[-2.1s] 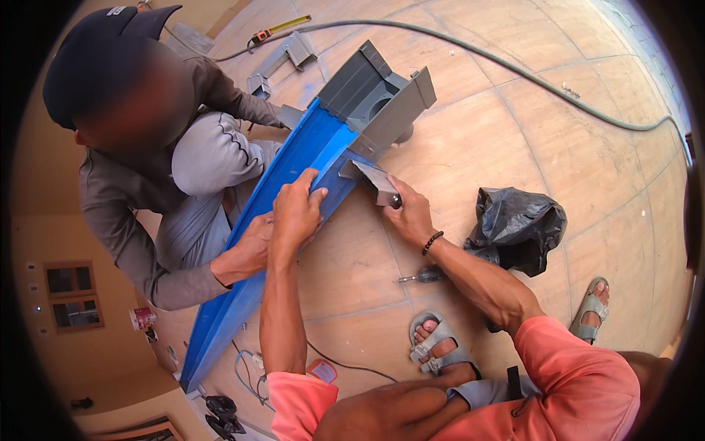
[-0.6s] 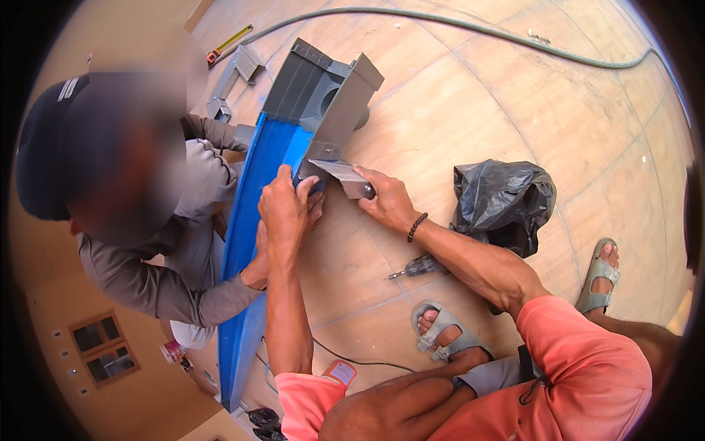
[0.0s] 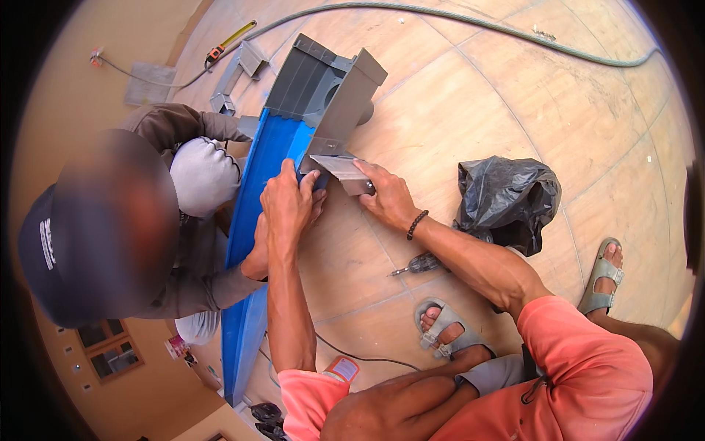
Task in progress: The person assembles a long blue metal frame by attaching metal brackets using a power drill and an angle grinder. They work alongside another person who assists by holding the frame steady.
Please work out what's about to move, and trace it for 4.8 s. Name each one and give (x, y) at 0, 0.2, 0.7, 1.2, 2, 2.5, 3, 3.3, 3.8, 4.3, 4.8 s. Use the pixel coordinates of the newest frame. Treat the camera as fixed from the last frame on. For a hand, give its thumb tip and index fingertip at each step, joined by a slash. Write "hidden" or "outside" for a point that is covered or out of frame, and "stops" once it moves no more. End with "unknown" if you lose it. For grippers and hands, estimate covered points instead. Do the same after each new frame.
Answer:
grey cordless drill: (426, 262) (426, 262) (426, 262) (426, 262) (468, 245) (469, 251) (442, 249) (436, 250) (428, 234) (414, 229) (404, 233)
grey U-shaped metal bracket: (340, 172) (340, 173) (344, 173) (342, 176) (293, 230) stops
long blue gutter-shaped frame: (249, 216) (249, 218) (247, 217) (249, 219) (249, 278) (240, 293) (242, 295) (242, 295) (249, 286) (251, 279) (252, 280)
left hand: (314, 173)/(295, 177) (313, 171)/(296, 176) (307, 177)/(300, 167) (308, 180)/(304, 160) (323, 166)/(307, 170) (307, 178)/(289, 166) (380, 277)/(390, 249) (371, 254)/(398, 237) (311, 186)/(283, 169) (317, 173)/(299, 169) (317, 172)/(299, 171)
right hand: (362, 196)/(356, 160) (363, 194)/(356, 160) (367, 196)/(358, 160) (367, 195)/(357, 159) (487, 285)/(497, 249) (481, 289)/(482, 266) (442, 292)/(448, 253) (435, 304)/(427, 256) (403, 274)/(403, 246) (384, 263)/(404, 238) (371, 265)/(394, 246)

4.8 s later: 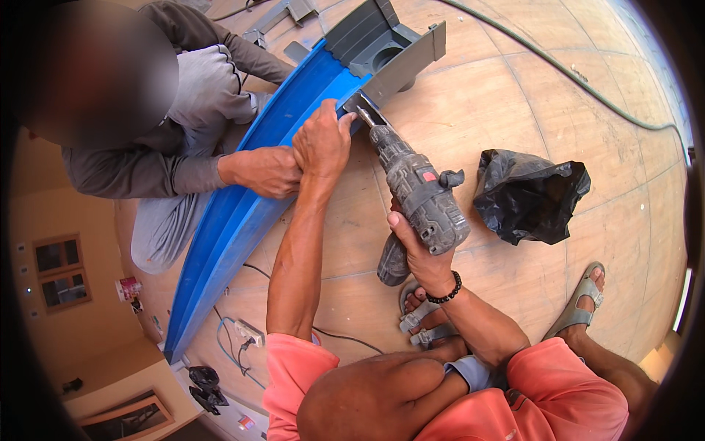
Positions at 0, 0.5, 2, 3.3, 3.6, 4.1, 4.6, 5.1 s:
grey cordless drill: (421, 198) (418, 196) (423, 195) (429, 186) (423, 190) (423, 187) (417, 176) (480, 203)
left hand: (351, 114)/(332, 108) (351, 114)/(332, 108) (352, 116)/(333, 113) (354, 116)/(335, 113) (355, 116)/(335, 113) (353, 115)/(336, 111) (353, 115)/(335, 109) (356, 110)/(346, 91)
right hand: (389, 216)/(414, 204) (382, 214)/(407, 202) (389, 214)/(420, 193) (399, 208)/(429, 153) (395, 211)/(425, 153) (399, 210)/(422, 147) (398, 198)/(416, 138) (458, 226)/(489, 162)

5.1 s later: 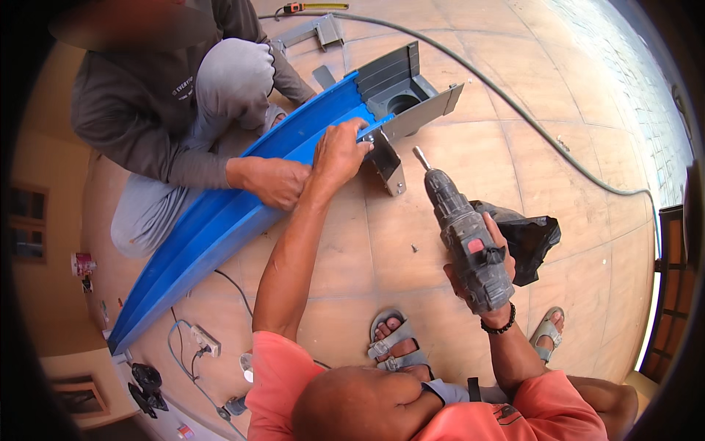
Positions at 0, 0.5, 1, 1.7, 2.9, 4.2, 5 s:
grey cordless drill: (469, 243) (471, 210) (487, 174) (531, 228) (533, 262) (519, 256) (520, 241)
long blue gutter-shaped frame: (236, 216) (234, 219) (264, 214) stops
small metal screw: (414, 248) (414, 248) (414, 248) hidden (420, 225) (404, 216) (417, 180)
left hand: (371, 143)/(365, 124) (369, 153)/(363, 122) (373, 170)/(363, 150) (416, 248)/(417, 245) (418, 227)/(422, 216) (407, 221)/(406, 210) (370, 164)/(360, 140)
right hand: (448, 260)/(486, 209) (455, 226)/(487, 183) (473, 181)/(487, 158) (530, 248)/(521, 224) (538, 302)/(518, 239) (525, 298)/(492, 264) (533, 278)/(498, 244)

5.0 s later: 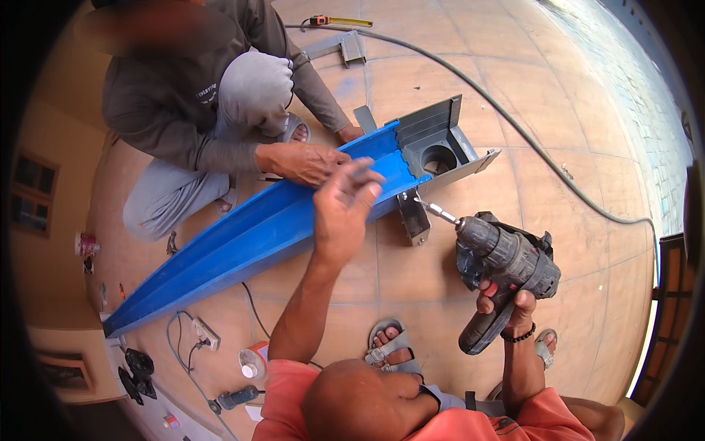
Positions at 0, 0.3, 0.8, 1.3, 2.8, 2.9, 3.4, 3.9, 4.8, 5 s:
grey cordless drill: (511, 262) (527, 244) (502, 208) (453, 191) (435, 200) stops
long blue gutter-shaped frame: (269, 225) (267, 226) (265, 227) (264, 234) (263, 232) (262, 232) (256, 231) stops
small metal screw: (421, 202) (446, 173) (410, 136) (382, 137) (376, 141) (375, 140) (377, 143) hidden hidden hidden
left hand: (379, 186)/(372, 163) (373, 143)/(365, 134) (371, 141)/(368, 139) (366, 142)/(364, 138) (366, 136)/(362, 134) (366, 134)/(362, 131) (365, 134)/(361, 132) (367, 137)/(361, 133) (368, 135)/(362, 125) (368, 135)/(362, 124)
right hand: (521, 297)/(491, 264) (537, 276)/(508, 247) (487, 237)/(490, 197) (471, 190)/(422, 166) (442, 179)/(402, 174) (436, 179)/(400, 173) (429, 175)/(398, 170) (428, 172)/(395, 169) (429, 165)/(397, 166) (428, 164)/(397, 166)

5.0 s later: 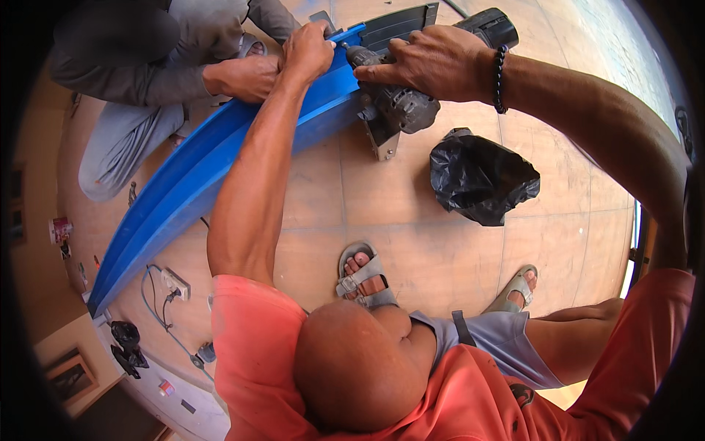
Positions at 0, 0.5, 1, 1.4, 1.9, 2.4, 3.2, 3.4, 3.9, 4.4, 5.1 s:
grey cordless drill: (403, 101) (404, 98) (401, 88) (437, 105) (578, 150) (564, 183) (578, 239) (579, 234) (580, 237) (551, 217) (524, 209)
black plastic bag: (483, 178) (483, 178) (483, 178) (483, 178) (483, 178) (483, 178) (479, 181) (464, 179) (464, 154) (457, 164) (497, 178)
left hand: (332, 42)/(327, 33) (331, 39)/(325, 33) (326, 38)/(324, 35) (330, 46)/(326, 33) (319, 139)/(310, 109) (395, 217)/(398, 195) (483, 210)/(498, 196) (464, 204)/(474, 182) (472, 173)/(478, 153) (443, 158)/(452, 153) (461, 208)/(481, 182)
right hand: (400, 63)/(364, 67) (401, 63)/(384, 61) (393, 60)/(378, 58) (431, 74)/(388, 78) (581, 167)/(569, 119) (570, 201)/(565, 159) (573, 254)/(580, 215) (575, 246)/(580, 212) (573, 252)/(583, 213) (554, 229)/(556, 200) (535, 225)/(525, 202)

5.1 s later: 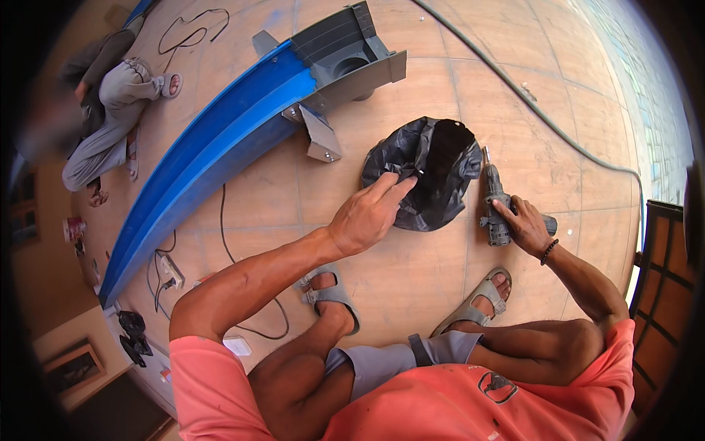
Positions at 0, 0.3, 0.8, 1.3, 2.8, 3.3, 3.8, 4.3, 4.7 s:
grey cordless drill: (497, 207) (494, 212) (495, 235) stops
black plastic bag: (424, 173) (418, 179) (430, 181) (453, 167) (450, 167) (450, 171) (437, 170) (421, 184) (415, 189)
left hand: (395, 206)/(413, 178) (386, 209)/(395, 180) (425, 228)/(418, 193) (369, 260)/(375, 239) (438, 244)/(440, 231) (452, 241)/(451, 229) (458, 251)/(436, 209) (418, 203)/(385, 175) (411, 202)/(394, 184)
right hand: (511, 225)/(497, 200) (516, 223)/(495, 200) (431, 184)/(427, 179) (448, 181)/(439, 176) (418, 188)/(409, 182) (419, 199)/(410, 193) (426, 204)/(417, 198) (430, 209)/(424, 206) (437, 194)/(441, 195)

